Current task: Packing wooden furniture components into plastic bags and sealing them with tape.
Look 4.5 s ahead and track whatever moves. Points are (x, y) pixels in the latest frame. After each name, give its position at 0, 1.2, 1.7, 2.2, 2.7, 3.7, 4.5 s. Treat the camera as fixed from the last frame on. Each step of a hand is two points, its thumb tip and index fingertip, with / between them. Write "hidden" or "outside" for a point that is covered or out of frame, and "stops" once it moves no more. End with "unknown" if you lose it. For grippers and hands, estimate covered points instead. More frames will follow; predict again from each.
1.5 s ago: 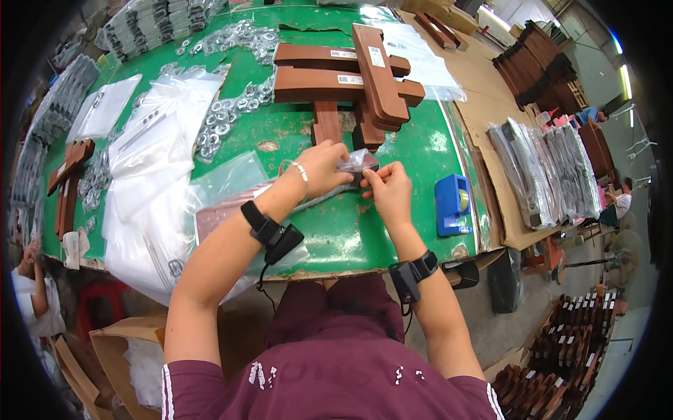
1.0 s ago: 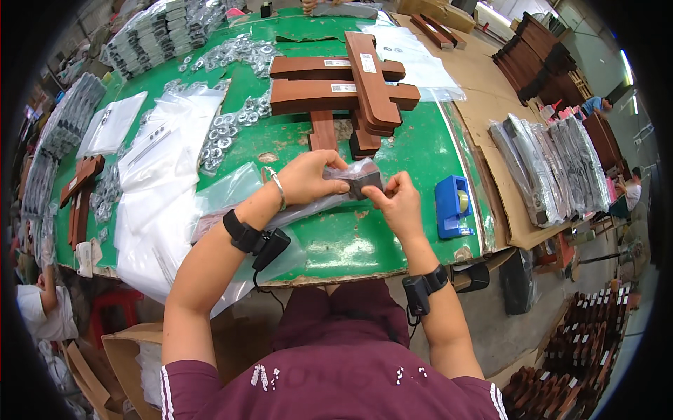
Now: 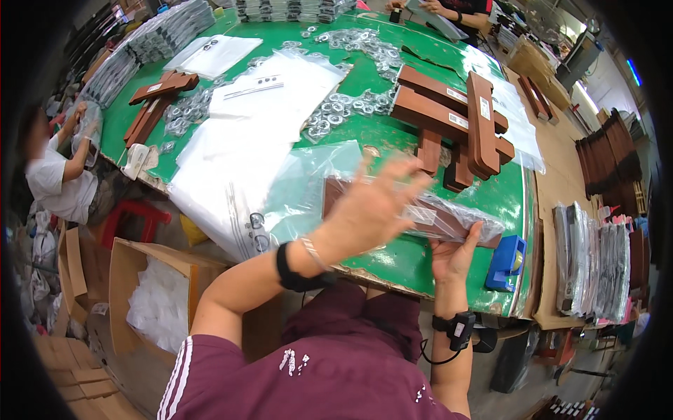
brown wooden piece in clear plastic bag: (415, 215) (409, 209) (413, 199) (418, 203) (422, 210) stops
bunch of empty clear plastic bags: (300, 194) (300, 194) (314, 196) (322, 186) (324, 163) stops
left hand: (409, 227)/(424, 179) (362, 230)/(360, 209) (327, 206)/(323, 168) (347, 158)/(365, 140) (351, 206)/(372, 155) (371, 201)/(363, 158) (375, 188)/(375, 153)
right hand: (481, 224)/(461, 209) (374, 185)/(381, 170) (389, 182)/(392, 182) (366, 205)/(379, 188) (376, 192)/(374, 182) (378, 164)/(388, 155) (385, 190)/(379, 177)

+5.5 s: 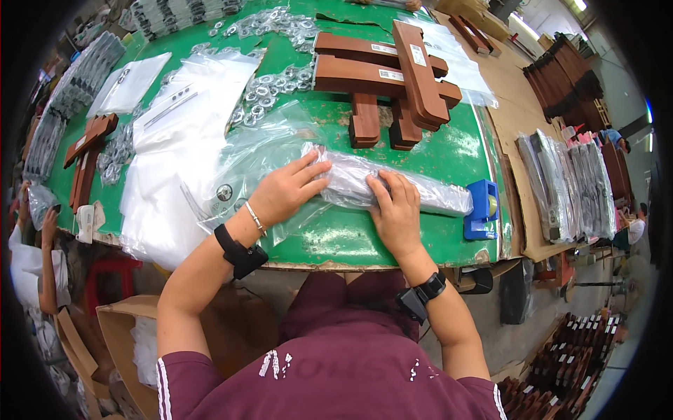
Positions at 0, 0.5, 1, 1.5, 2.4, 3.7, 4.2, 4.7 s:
brown wooden piece in clear plastic bag: (387, 187) (386, 184) (370, 182) (371, 171) (381, 171) stops
left hand: (311, 189)/(324, 182) (301, 173)/(301, 173) (303, 139)/(296, 138) (308, 133)/(301, 137) (307, 121)/(310, 127) (328, 141)/(322, 139) (328, 138)/(325, 137) (326, 134)/(326, 132)
right hand: (378, 201)/(373, 182) (390, 184)/(384, 179) (365, 146)/(355, 143) (361, 137)/(355, 132) (335, 138)/(330, 136) (350, 147)/(350, 141) (370, 160)/(371, 155) (349, 170)/(353, 142)

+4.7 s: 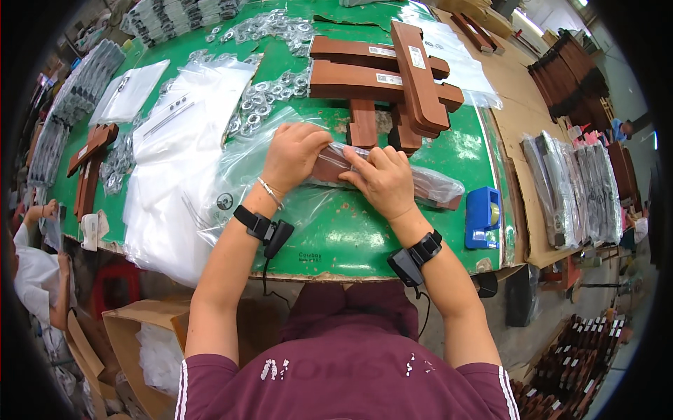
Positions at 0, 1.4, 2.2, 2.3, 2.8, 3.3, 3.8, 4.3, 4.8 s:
left hand: (321, 142)/(321, 140) (327, 182)/(337, 155) (322, 181)/(336, 154) (325, 183)/(340, 154) (323, 195)/(335, 165) (332, 206)/(351, 162) (329, 203)/(348, 165) (334, 197)/(341, 139) (330, 192)/(334, 157)
right hand: (346, 178)/(349, 150) (395, 171)/(394, 163) (398, 205)/(400, 181) (410, 205)/(420, 180) (375, 173)/(385, 154) (383, 148)/(380, 154) (363, 159)/(367, 150) (353, 155)/(356, 157) (354, 187)/(351, 159)

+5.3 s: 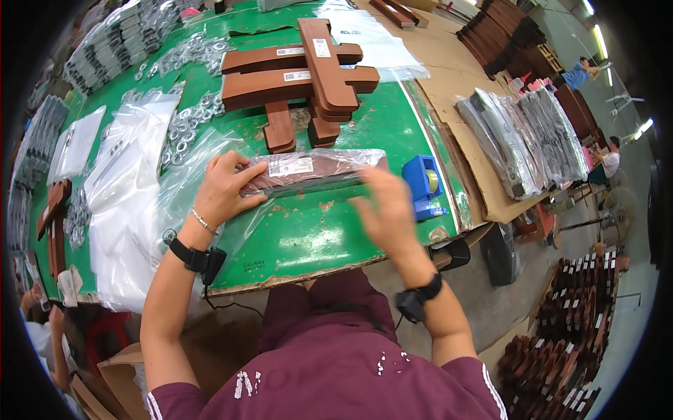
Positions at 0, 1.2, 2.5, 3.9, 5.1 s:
brown wooden piece in clear plastic bag: (313, 169) (312, 159) (304, 160) (302, 161) (296, 161)
small strip of clear tape: hidden (448, 203) (307, 186) (282, 176) hidden
left hand: (260, 197)/(264, 166) (256, 193)/(257, 160) (262, 193)/(259, 164) (271, 191)/(261, 169) (237, 207)/(209, 142)
right hand: (356, 201)/(364, 171) (458, 201)/(460, 198) (312, 191)/(316, 201) (284, 171)/(300, 175) (321, 179)/(319, 132)

